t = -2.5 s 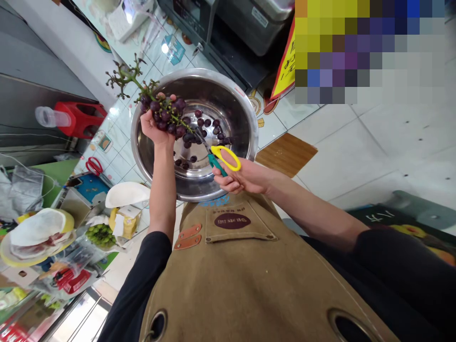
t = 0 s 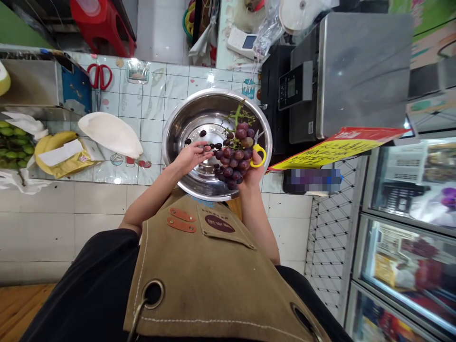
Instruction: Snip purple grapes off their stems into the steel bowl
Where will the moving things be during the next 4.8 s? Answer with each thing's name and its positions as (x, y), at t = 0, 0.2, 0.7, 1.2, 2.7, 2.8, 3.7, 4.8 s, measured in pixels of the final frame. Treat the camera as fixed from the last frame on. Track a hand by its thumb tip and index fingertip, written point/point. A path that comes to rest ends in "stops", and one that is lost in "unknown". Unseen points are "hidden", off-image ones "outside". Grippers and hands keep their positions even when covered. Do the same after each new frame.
bunch of purple grapes: (236, 152) (244, 154) (243, 147) (242, 145) (208, 155) (209, 154) (216, 148) hidden
yellow and green scissors: (255, 152) (262, 159) (260, 153) (260, 152) (234, 139) (257, 143) (240, 176) (239, 171)
left hand: (204, 150)/(206, 144) (207, 149)/(208, 146) (219, 162)/(221, 158) (227, 172)/(228, 165) (196, 136)/(214, 145) (199, 139)/(214, 144) (213, 143)/(214, 135) unknown
right hand: (253, 148)/(238, 152) (262, 152)/(247, 156) (261, 143)/(243, 146) (257, 140)/(241, 145) (228, 138)/(228, 141) (245, 145)/(241, 148) (244, 171)/(238, 190) (250, 160)/(234, 183)

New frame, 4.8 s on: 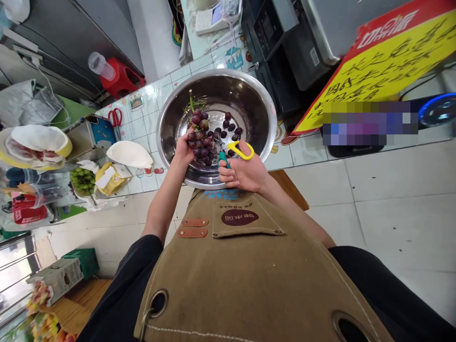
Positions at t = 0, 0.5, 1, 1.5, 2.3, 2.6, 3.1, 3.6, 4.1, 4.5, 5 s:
bunch of purple grapes: hidden (199, 135) (198, 131) (199, 133) (209, 135) (208, 134) (203, 132) (201, 133) (198, 133) (204, 133) (204, 135)
yellow and green scissors: (229, 151) (228, 153) (232, 151) (232, 148) (233, 149) (235, 148) (244, 145) (233, 157) (230, 158) (228, 153) (229, 153)
right hand: (239, 135)/(227, 164) (234, 140)/(228, 169) (241, 136)/(237, 161) (242, 134)/(237, 151) (237, 140)/(246, 150) (241, 136)/(243, 150) (256, 135)/(239, 159) (251, 144)/(235, 176) (237, 146)/(233, 172) (230, 150)/(237, 159) (231, 149)/(239, 158)

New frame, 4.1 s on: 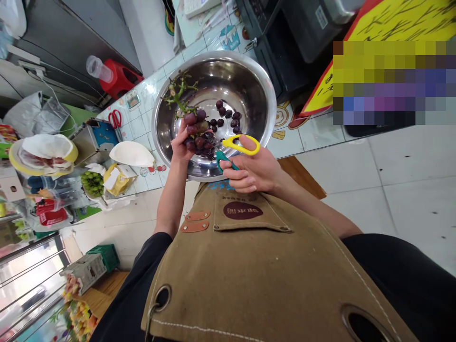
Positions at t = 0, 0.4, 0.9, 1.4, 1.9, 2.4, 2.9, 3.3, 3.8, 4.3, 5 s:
bunch of purple grapes: (196, 126) (202, 126) (202, 128) (186, 121) (182, 127) (185, 129) (188, 131) (182, 138) (181, 128) (189, 123) (199, 120)
yellow and green scissors: (228, 149) (227, 144) (228, 144) (233, 141) (225, 151) (222, 151) (222, 152) (224, 154) (239, 147) (233, 147) (231, 141)
left hand: (184, 125)/(188, 112) (193, 124)/(191, 109) (191, 125)/(185, 111) (178, 123)/(181, 107) (169, 127)/(182, 113) unknown
right hand: (236, 136)/(233, 164) (229, 140)/(236, 150) (230, 139)/(238, 149) (242, 125)/(234, 154) (234, 138)/(230, 171) (217, 146)/(223, 167) (220, 145)/(225, 167) (230, 141)/(230, 172) (250, 137)/(239, 169) (246, 130)/(238, 163) (240, 125)/(237, 152)

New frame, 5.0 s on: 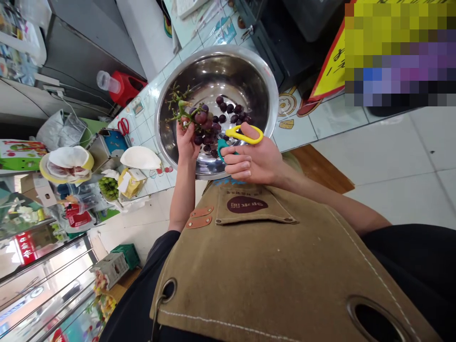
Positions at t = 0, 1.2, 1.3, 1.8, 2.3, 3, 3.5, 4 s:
bunch of purple grapes: (199, 120) (205, 110) (206, 109) (206, 107) (206, 108) (213, 115) (206, 111) (199, 112)
yellow and green scissors: (231, 138) (231, 139) (227, 138) (225, 140) (224, 145) stops
left hand: (190, 118)/(188, 116) (198, 113)/(192, 118) (199, 114)/(192, 118) (201, 118)/(195, 119) (200, 117)/(196, 122) (205, 124)/(198, 120) (198, 117)/(192, 119) (191, 116)/(188, 119)
right hand: (239, 120)/(238, 148) (240, 117)/(233, 152) (238, 118)/(230, 152) (226, 125)/(225, 156) (216, 142)/(224, 161) (218, 145)/(224, 161) (219, 139)/(225, 160) (221, 139)/(227, 161)

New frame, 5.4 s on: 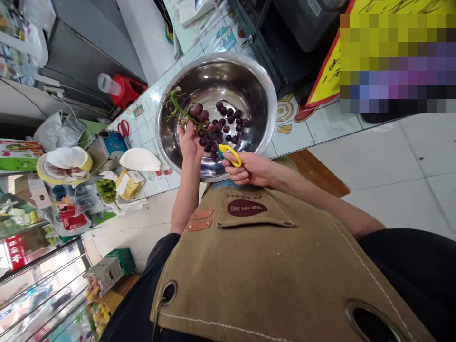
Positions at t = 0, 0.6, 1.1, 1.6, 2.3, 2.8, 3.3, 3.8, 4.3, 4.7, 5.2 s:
bunch of purple grapes: (195, 116) (190, 116) (189, 119) (193, 121) (182, 123) (185, 128) (191, 128) (182, 127) (188, 130) (174, 130) (168, 136)
yellow and green scissors: (224, 152) (236, 155) (229, 154) (225, 151) (229, 150) (223, 154) (223, 153) (226, 147) (225, 148) (227, 149) (222, 154)
left hand: (189, 119)/(190, 115) (184, 120)/(183, 110) (181, 122)/(180, 111) (184, 125)/(182, 111) (176, 125)/(176, 115) (182, 122)/(179, 111) (187, 123)/(183, 111) (176, 123)/(175, 112) (186, 123)/(186, 118) (169, 129)/(170, 120) (156, 123)/(166, 122)
right hand: (222, 155)/(229, 164) (236, 154)/(247, 168) (227, 148)/(233, 172) (220, 152)/(231, 168) (226, 147)/(232, 167) (217, 159)/(234, 169) (216, 157)/(233, 165) (226, 139)/(230, 165) (221, 150)/(230, 162) (223, 142)/(229, 165) (215, 154)/(230, 169)

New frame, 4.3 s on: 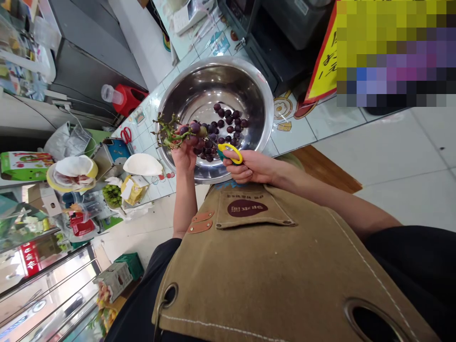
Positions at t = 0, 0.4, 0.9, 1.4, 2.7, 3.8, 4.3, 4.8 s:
bunch of purple grapes: (187, 134) (173, 135) (167, 141) (174, 138) hidden (157, 148) (160, 143) (164, 139)
left hand: (183, 128)/(184, 123) (167, 134)/(169, 126) (154, 130)/(165, 128) (164, 125)/(172, 123) unknown
right hand: (220, 152)/(229, 163) (220, 144)/(228, 167) (213, 156)/(229, 170) (214, 150)/(232, 162) (211, 157)/(226, 168) (214, 155)/(230, 169) (217, 153)/(231, 168) (219, 156)/(235, 167)

